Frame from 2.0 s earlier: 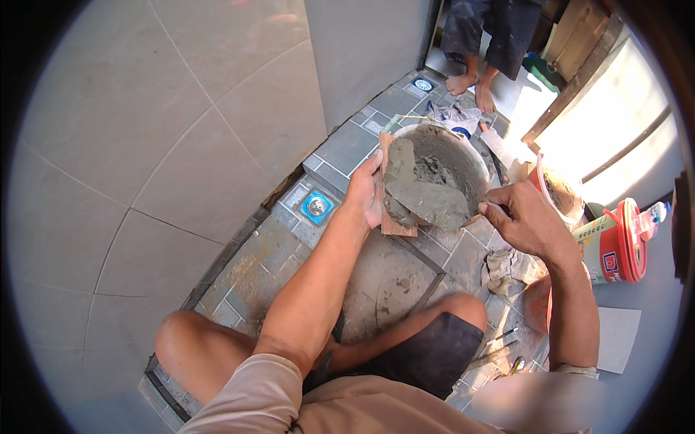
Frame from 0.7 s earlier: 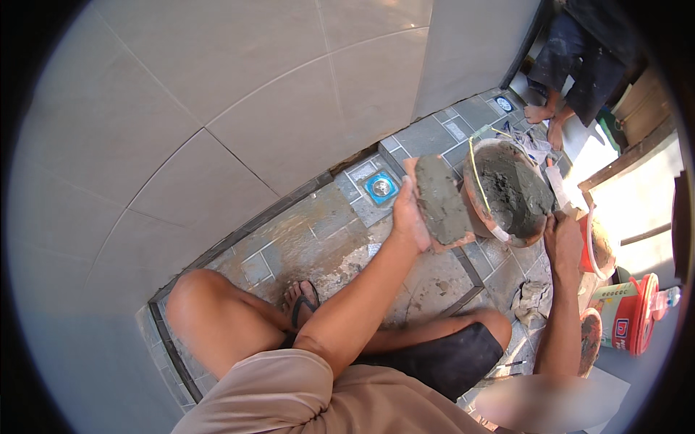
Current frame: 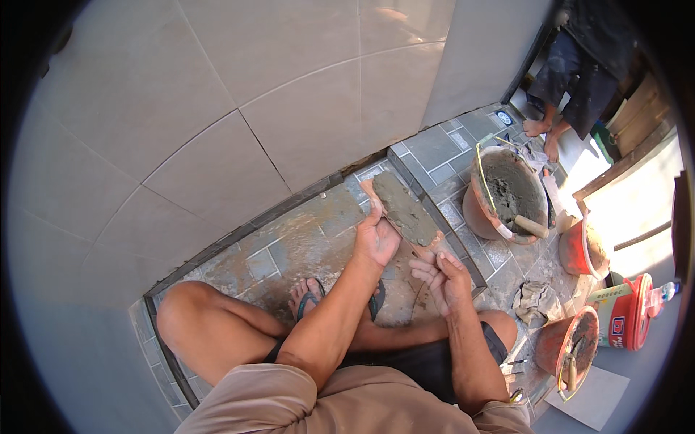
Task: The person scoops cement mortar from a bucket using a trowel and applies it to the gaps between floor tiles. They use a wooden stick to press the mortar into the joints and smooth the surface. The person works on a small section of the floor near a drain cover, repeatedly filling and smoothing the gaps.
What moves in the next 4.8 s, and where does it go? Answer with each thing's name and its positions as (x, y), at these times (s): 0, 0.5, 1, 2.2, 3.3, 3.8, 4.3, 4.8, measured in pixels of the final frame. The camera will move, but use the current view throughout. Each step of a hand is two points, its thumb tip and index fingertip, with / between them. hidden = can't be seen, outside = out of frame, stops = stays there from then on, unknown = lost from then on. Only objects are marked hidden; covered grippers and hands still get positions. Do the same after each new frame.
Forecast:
narrow cut tile piece: (403, 213) (380, 198) (372, 176) (366, 167) stops
left hand: (375, 199)/(393, 189) (370, 210)/(367, 196) (367, 186)/(359, 179) (361, 173)/(358, 175) (365, 191)/(366, 190) (345, 242)/(346, 243) (209, 146)/(219, 147) (303, 193)/(316, 178)
right hand: (439, 253)/(428, 246) (417, 209)/(409, 200) (402, 176)/(398, 176) (390, 159)/(389, 162) (399, 234)/(397, 226) (540, 333)/(543, 325) (510, 347)/(523, 327) (450, 365)/(466, 361)

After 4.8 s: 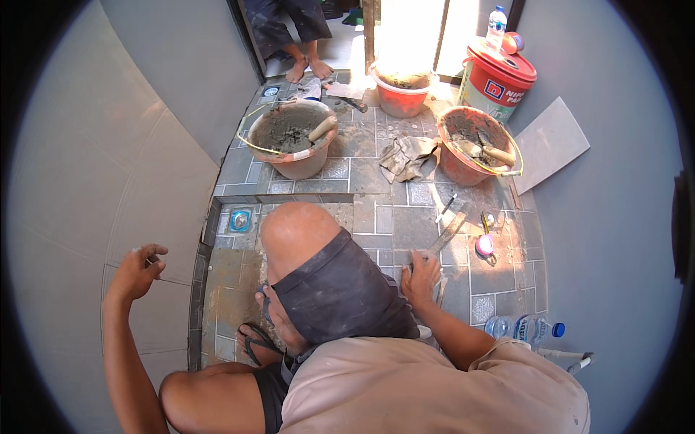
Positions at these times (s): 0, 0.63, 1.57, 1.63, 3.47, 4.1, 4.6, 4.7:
wooden-handled hatchet: (440, 243) (449, 263) (455, 260) (458, 260) (249, 245) (244, 233) (246, 229) (244, 227)
left hand: (161, 264)/(164, 253) (182, 221)/(183, 219) (204, 207)/(216, 196) (207, 205)/(219, 195) (209, 232)/(213, 220) (205, 240)/(210, 233) stops
right hand: (405, 268)/(414, 253) (424, 276)/(443, 263) (433, 279)/(444, 264) (437, 279)/(445, 263) (259, 252)/(264, 253) (253, 240)/(257, 241) (254, 236)/(258, 237) (253, 233)/(256, 234)

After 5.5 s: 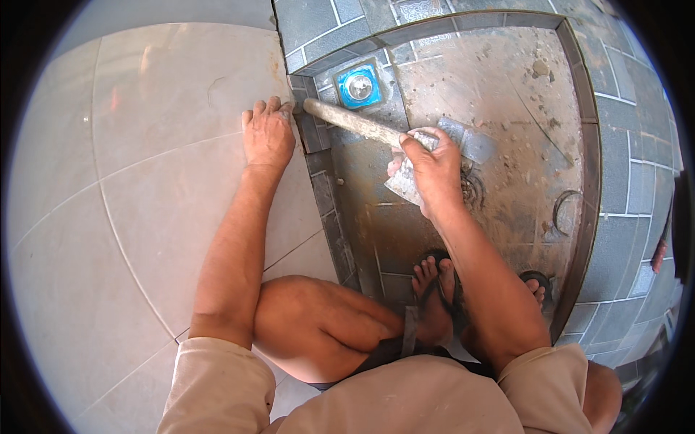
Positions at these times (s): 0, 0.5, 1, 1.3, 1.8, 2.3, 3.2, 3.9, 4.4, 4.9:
wooden-handled hatchet: (380, 133) (399, 139) (399, 126) (387, 136) (384, 117) (393, 138) (395, 121) (382, 106) (387, 128) (386, 125)
left hand: (282, 119)/(289, 107) (307, 142)/(292, 117) (267, 107)/(272, 94) (262, 107)/(269, 90) (296, 128)/(294, 129) (298, 135)/(295, 123) (277, 103)/(280, 99) (301, 137)/(294, 140) stops
right hand: (403, 138)/(407, 134) (419, 143)/(424, 139) (422, 134)/(428, 132) (410, 140)/(413, 137) (408, 121)/(410, 118) (416, 136)/(419, 132) (420, 125)/(428, 118) (406, 110)/(414, 103) (413, 128)/(420, 122) (408, 123)/(414, 119)

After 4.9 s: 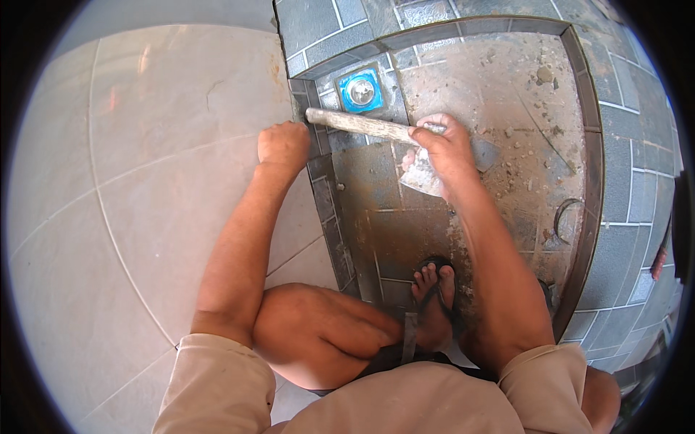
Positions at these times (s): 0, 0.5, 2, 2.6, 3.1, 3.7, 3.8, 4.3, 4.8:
wooden-handled hatchet: (389, 131) (384, 116) (395, 123) (389, 110) (395, 109) (391, 108) (382, 110) (404, 118) (399, 135)
left hand: (301, 143)/(295, 143) (301, 140)/(299, 141) (305, 143)/(296, 143) (297, 143)/(298, 142) (298, 143)/(299, 144) (299, 144)/(300, 144) (300, 143)/(300, 144) (277, 90)/(272, 84) (271, 85)/(262, 80)
right hand: (411, 130)/(417, 125) (409, 118)/(416, 112) (422, 119)/(425, 112) (414, 105)/(417, 100) (424, 109)/(429, 106) (413, 108)/(419, 104) (411, 107)/(415, 102) (433, 116)/(437, 112) (434, 125)/(433, 128)

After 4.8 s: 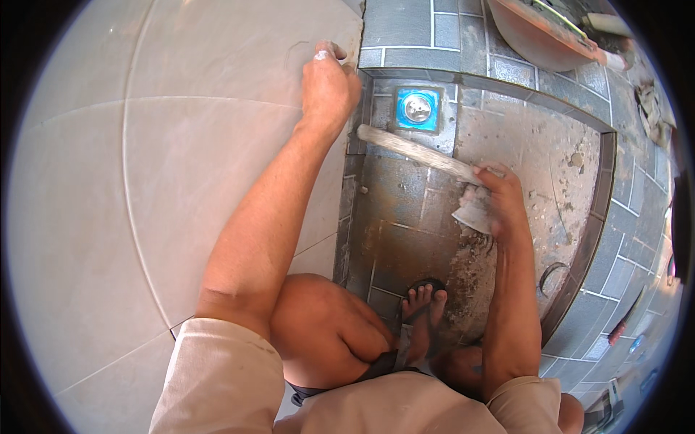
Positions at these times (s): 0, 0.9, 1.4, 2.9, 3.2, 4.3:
wooden-handled hatchet: (445, 164) (445, 125) (455, 143) (461, 140) (444, 128) (481, 218)
left hand: (346, 67)/(337, 58) (363, 156)/(363, 152) (364, 94)/(362, 98) (384, 299)/(387, 272) (399, 313)/(395, 286) (397, 305)/(396, 275)
right hand: (480, 168)/(476, 169) (482, 136)/(483, 135) (492, 152)/(492, 151) (503, 154)/(498, 152) (488, 136)/(482, 136) (505, 230)/(511, 225)

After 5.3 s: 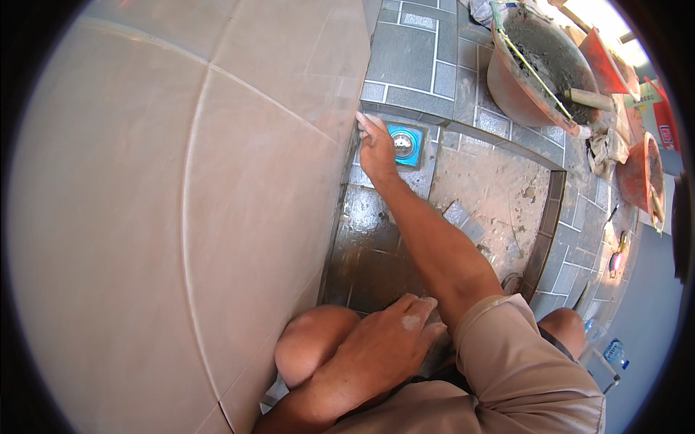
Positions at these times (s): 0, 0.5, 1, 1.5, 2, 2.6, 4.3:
wooden-handled hatchet: (446, 241) (444, 241) (444, 241) (444, 241) (444, 241) (441, 238) (434, 189)
left hand: (432, 332)/(428, 311) (439, 324)/(431, 301) (430, 317)/(423, 292) (425, 319)/(417, 287) (432, 328)/(427, 290) (365, 218)/(360, 231) (349, 174)/(364, 172)
right hand: (368, 136)/(356, 114) (348, 171)/(350, 151) (491, 131)/(479, 125) (607, 142)/(613, 134) (590, 171)/(590, 166) (470, 253)/(472, 241) (471, 197)/(472, 193)

